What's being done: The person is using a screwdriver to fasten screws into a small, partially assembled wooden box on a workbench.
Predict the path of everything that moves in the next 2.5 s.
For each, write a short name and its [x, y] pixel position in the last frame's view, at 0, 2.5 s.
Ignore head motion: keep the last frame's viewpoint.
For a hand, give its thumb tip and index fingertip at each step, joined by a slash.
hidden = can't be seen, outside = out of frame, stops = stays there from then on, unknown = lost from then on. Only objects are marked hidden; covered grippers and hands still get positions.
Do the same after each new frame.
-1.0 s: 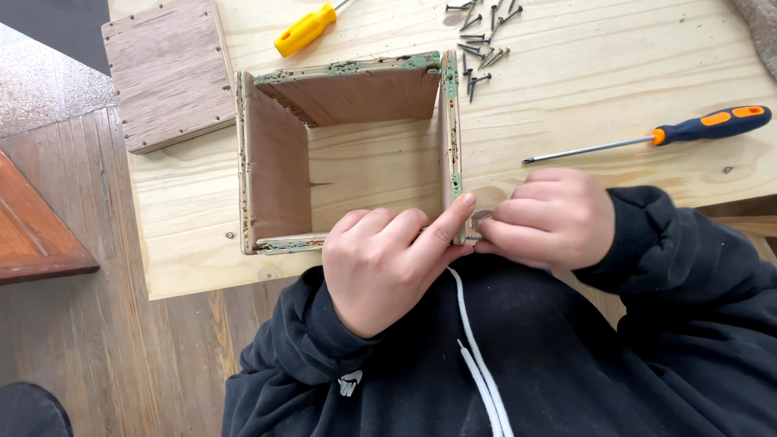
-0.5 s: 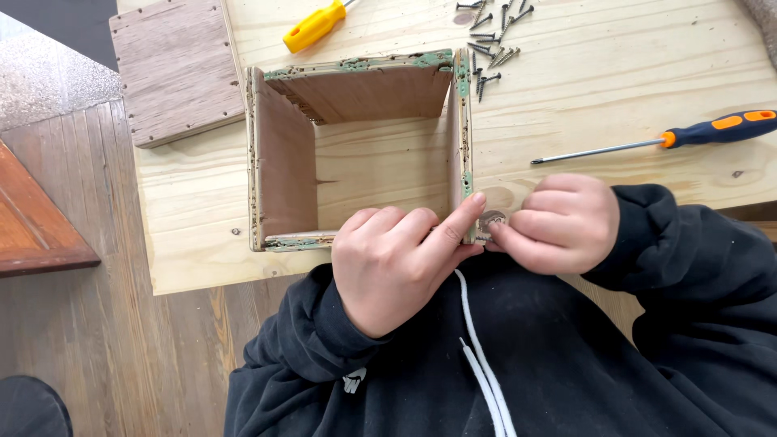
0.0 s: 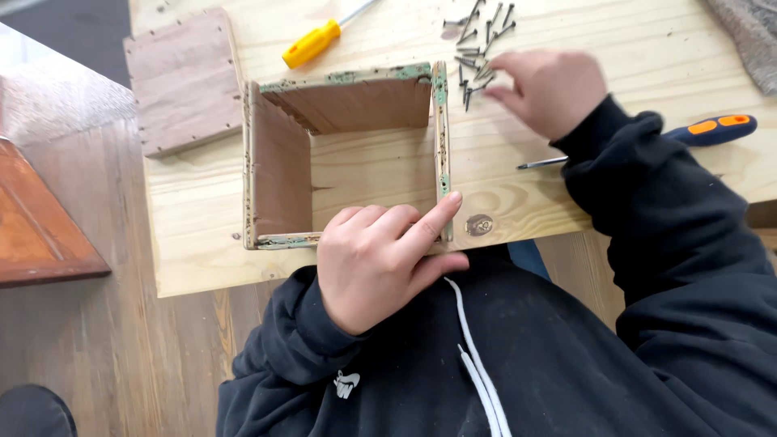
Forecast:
small plywood side panel: [441, 148] [201, 82]
blue and orange screwdriver: [665, 138] [669, 191]
partially assembled wooden box: [341, 158] [371, 156]
left hand: [465, 248]/[451, 195] [334, 292]/[339, 295]
right hand: [486, 90]/[499, 72] [688, 205]/[699, 152]

